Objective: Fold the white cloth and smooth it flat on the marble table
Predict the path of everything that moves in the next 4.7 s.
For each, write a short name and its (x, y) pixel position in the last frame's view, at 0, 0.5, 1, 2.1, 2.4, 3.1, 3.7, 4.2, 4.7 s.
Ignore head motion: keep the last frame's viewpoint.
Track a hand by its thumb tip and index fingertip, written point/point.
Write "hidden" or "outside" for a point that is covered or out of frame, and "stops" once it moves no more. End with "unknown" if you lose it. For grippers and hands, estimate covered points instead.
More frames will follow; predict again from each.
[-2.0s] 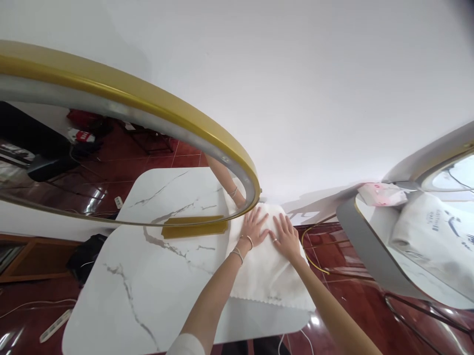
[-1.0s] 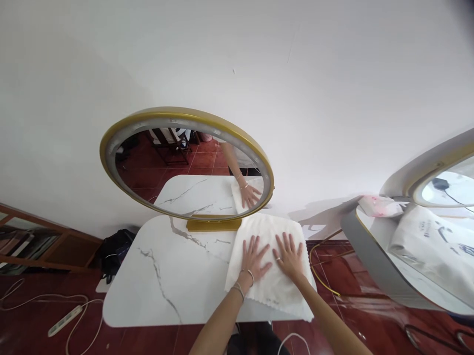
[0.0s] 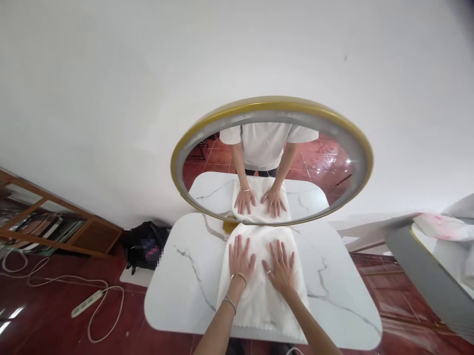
white cloth with scalloped edges: (261, 280) (208, 265) (187, 257) (257, 293) (212, 283) (192, 284) (196, 291) (212, 193) (225, 217)
left hand: (253, 255)/(250, 238) (202, 244)/(199, 230) (180, 244)/(176, 234) (249, 273)/(247, 255) (207, 261)/(204, 247) (186, 266)/(185, 253) (174, 258)/(177, 257) (187, 196)/(187, 189) (208, 217)/(212, 211)
right hand: (266, 261)/(272, 243) (212, 250)/(215, 235) (186, 244)/(186, 231) (261, 279)/(258, 261) (218, 263)/(213, 248) (197, 266)/(193, 252) (221, 249)/(217, 248) (200, 199)/(191, 190) unknown

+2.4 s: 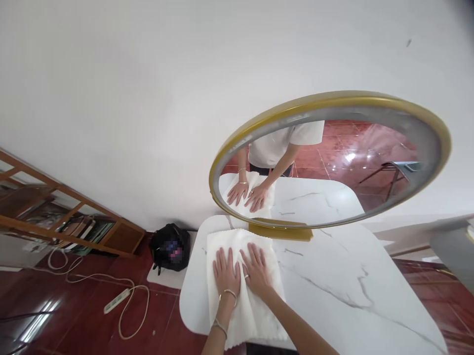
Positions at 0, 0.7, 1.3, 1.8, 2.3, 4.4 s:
white cloth with scalloped edges: (243, 286) (223, 287) (228, 294) (243, 194) (251, 218) (317, 222)
left hand: (235, 263)/(230, 249) (215, 267)/(212, 254) (203, 259)/(206, 259) (216, 198)/(215, 191) (235, 218)/(237, 213) (298, 222)/(285, 211)
right hand: (246, 265)/(241, 250) (225, 268)/(221, 254) (250, 251)/(244, 250) (236, 201)/(227, 192) unknown

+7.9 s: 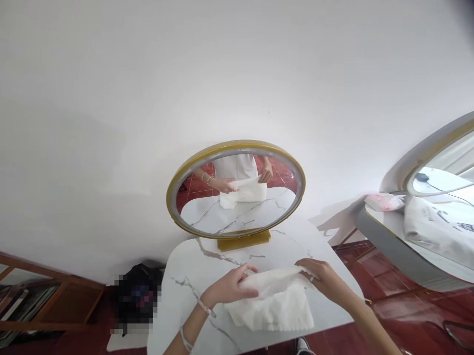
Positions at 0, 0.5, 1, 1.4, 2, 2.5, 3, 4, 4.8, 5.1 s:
white cloth with scalloped edges: (271, 300) (349, 287) (336, 281) (313, 286) (312, 282) (306, 271) (294, 253) (319, 290) (306, 286) (279, 284)
left hand: (257, 293)/(256, 278) (296, 274)/(293, 267) (280, 244)/(282, 240) (285, 260)/(281, 249) (271, 248)/(269, 248) (284, 247)/(277, 234) (277, 225)/(273, 226) (306, 279)/(301, 261) (295, 274)/(287, 256) (275, 275)/(264, 255)
right hand: (304, 272)/(295, 273) (384, 263)/(370, 263) (346, 228)/(338, 229) (311, 261)/(306, 248) (306, 247)/(302, 245) (291, 245)/(282, 235) (281, 229)/(278, 221) (314, 275)/(309, 257) (297, 264)/(297, 249) (272, 259)/(275, 244)

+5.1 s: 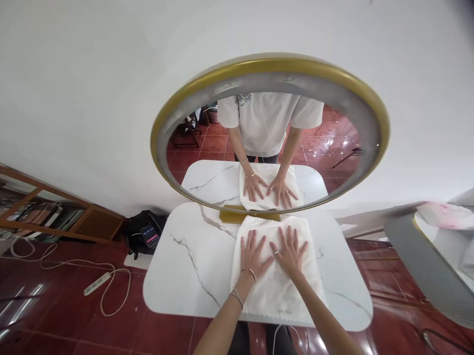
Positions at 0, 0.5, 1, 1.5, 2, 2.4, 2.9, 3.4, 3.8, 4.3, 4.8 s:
white cloth with scalloped edges: (276, 268) (217, 271) (278, 290) (249, 271) (210, 252) (207, 235) (191, 271) (199, 237) (181, 287) (226, 294) (258, 275)
left hand: (273, 258)/(266, 237) (214, 258)/(210, 240) (275, 289)/(272, 265) (251, 270)/(247, 249) (206, 244)/(205, 231) (201, 215)/(200, 204) (186, 248)/(183, 234) (195, 223)/(191, 211) (173, 268)/(168, 255) (216, 276)/(211, 258) (231, 248)/(233, 245)
right hand: (274, 242)/(281, 228) (218, 245)/(219, 230) (276, 266)/(281, 249) (251, 245)/(256, 232) (211, 230)/(215, 216) (207, 211)/(211, 202) (195, 254)/(195, 238) (202, 225)/(203, 214) (181, 277)/(177, 257) (229, 280)/(227, 264) (275, 253)/(272, 252)

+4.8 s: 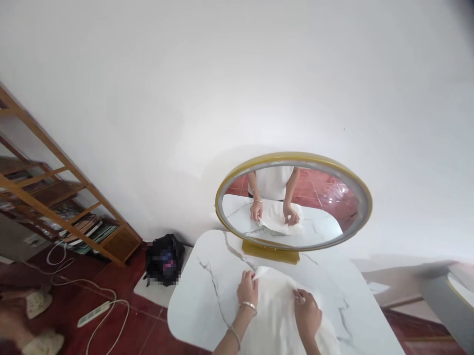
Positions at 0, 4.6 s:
white cloth with scalloped edges: (281, 316) (328, 240)
left hand: (254, 280)/(256, 278) (318, 238)/(327, 239)

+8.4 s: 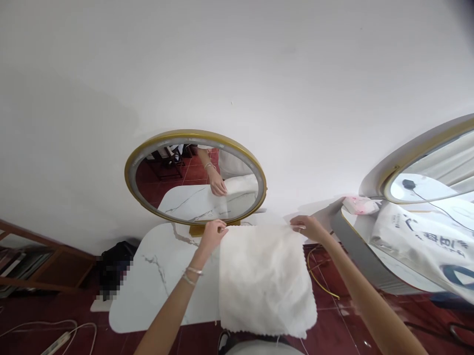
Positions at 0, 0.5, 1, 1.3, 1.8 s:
white cloth with scalloped edges: (265, 279) (263, 278) (263, 263) (263, 251) (274, 249)
left hand: (230, 232)/(229, 233) (230, 243)/(230, 242) (246, 242)/(243, 229) (246, 233)/(244, 222) (266, 226)/(268, 217)
right hand: (296, 230)/(292, 230) (280, 247)/(279, 245) (265, 246)/(261, 235) (252, 233)/(249, 225) (269, 228)/(268, 219)

